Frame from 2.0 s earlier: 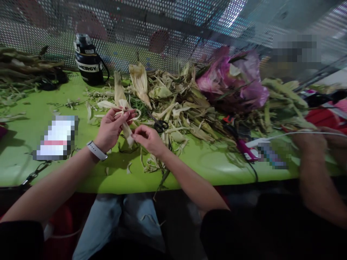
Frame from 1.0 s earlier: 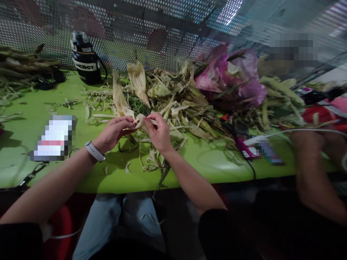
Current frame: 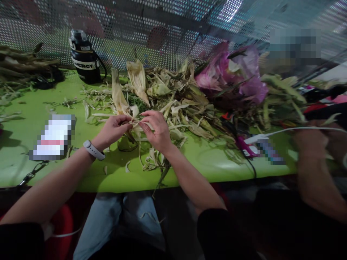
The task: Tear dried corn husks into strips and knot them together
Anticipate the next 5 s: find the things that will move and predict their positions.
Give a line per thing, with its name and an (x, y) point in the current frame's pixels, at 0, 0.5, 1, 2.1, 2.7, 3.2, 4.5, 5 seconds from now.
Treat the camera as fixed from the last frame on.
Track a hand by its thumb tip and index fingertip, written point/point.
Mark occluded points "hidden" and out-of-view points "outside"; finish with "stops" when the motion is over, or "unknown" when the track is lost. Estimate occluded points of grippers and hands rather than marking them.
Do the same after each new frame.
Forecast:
pale corn husk strip: (136, 122) (137, 124) (138, 121) (139, 126) (136, 118) (138, 121) (138, 124) (136, 132)
left hand: (133, 126)/(135, 125) (135, 127)/(136, 129) (136, 126)/(138, 125) (139, 133)/(141, 127) (136, 123)/(130, 116) (132, 122)/(127, 113) (138, 130)/(134, 120) (139, 133)/(138, 120)
right hand: (140, 123)/(139, 125) (141, 122)/(142, 124) (140, 121)/(143, 124) (141, 122)/(142, 124) (140, 126)/(144, 123) (151, 112)/(153, 116) (141, 126)/(143, 130) (139, 131)/(145, 137)

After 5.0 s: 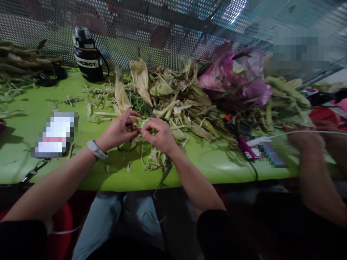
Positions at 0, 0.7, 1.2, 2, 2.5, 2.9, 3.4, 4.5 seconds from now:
left hand: (141, 132)/(140, 119) (142, 135)/(141, 122) (142, 135)/(140, 122) (140, 123)/(142, 125) (139, 124)/(138, 128) (136, 119)/(134, 124) (132, 116)/(133, 122) (138, 123)/(140, 120)
right hand: (142, 131)/(148, 137) (136, 130)/(142, 131) (139, 127)/(140, 128) (143, 123)/(145, 124) (142, 127)/(146, 128) (145, 125)/(148, 126) (148, 125)/(148, 125) (144, 130)/(148, 131)

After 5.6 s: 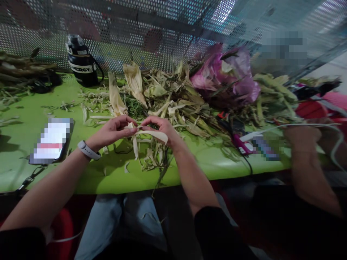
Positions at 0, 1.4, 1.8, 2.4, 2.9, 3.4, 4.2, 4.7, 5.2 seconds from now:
pale corn husk strip: (141, 133) (136, 129) (133, 119) (131, 120) (126, 114) (127, 116) (135, 122) (139, 131) (141, 136)
left hand: (136, 132)/(137, 127) (138, 133)/(134, 136) (136, 127)/(133, 127) (133, 125)/(130, 127) (129, 116)/(132, 119) (133, 118)/(132, 119) (138, 127)/(138, 134) (143, 138)/(140, 145) unknown
right hand: (140, 128)/(140, 128) (142, 121)/(145, 125) (140, 124)/(146, 129) (143, 125)/(145, 131) (139, 127)/(139, 128) (127, 136)/(130, 139) (139, 121)/(137, 125) (141, 120)/(140, 118) (136, 130)/(133, 129)

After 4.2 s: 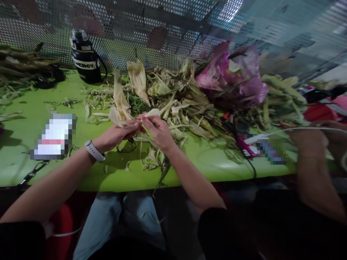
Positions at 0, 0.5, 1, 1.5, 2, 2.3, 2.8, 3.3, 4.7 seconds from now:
pale corn husk strip: (138, 120) (141, 129) (145, 135) (142, 142) (145, 144) (144, 142) (142, 137) (131, 118) (130, 121)
left hand: (141, 124)/(141, 132) (146, 137)/(143, 143) unknown
right hand: (143, 119)/(140, 123) (145, 118)/(143, 116) (140, 127)/(136, 127) (136, 129)/(134, 129) (140, 122)/(137, 127) (145, 128)/(149, 136) (145, 120)/(151, 125) (141, 126)/(144, 131) (132, 136)/(134, 142)

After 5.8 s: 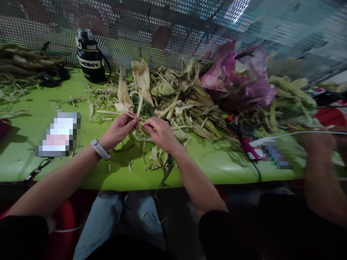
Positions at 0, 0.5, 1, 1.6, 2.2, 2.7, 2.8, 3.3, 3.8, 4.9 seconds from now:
pale corn husk strip: (136, 115) (146, 124) (141, 141) (143, 124) (142, 127) (140, 122) (139, 122) (141, 128) (142, 130) (134, 127)
left hand: (141, 120)/(139, 123) (152, 138)/(143, 146) unknown
right hand: (143, 126)/(143, 129) (143, 128)/(141, 128) (140, 134)/(140, 135) (145, 128)/(150, 134) (148, 121)/(152, 129) (141, 128)/(145, 133) (140, 129)/(143, 133) (147, 115)/(148, 123) (150, 113)/(151, 122) (145, 123)/(146, 127)

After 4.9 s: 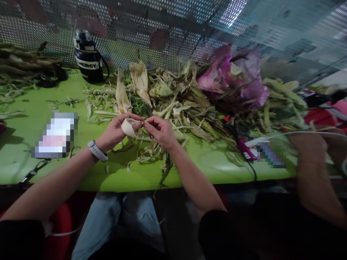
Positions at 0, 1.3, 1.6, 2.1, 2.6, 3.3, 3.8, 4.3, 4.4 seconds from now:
pale corn husk strip: (132, 128) (136, 119) (135, 120) (136, 120) (132, 118) (141, 126) (136, 124) stops
left hand: (143, 125)/(141, 120) (139, 125)/(141, 111) (140, 126)/(143, 110) (140, 118)/(136, 119) (136, 114)/(133, 121) (146, 131)/(142, 132) (138, 121)/(137, 124) (143, 134)/(138, 130) (142, 130)/(137, 128)
right hand: (143, 124)/(145, 127) (143, 126)/(138, 122) (144, 127)/(139, 123) (145, 125)/(141, 119) (141, 127)/(136, 122) (145, 120)/(142, 121) (144, 118)/(143, 128) (144, 118)/(148, 127) (144, 119)/(148, 127)

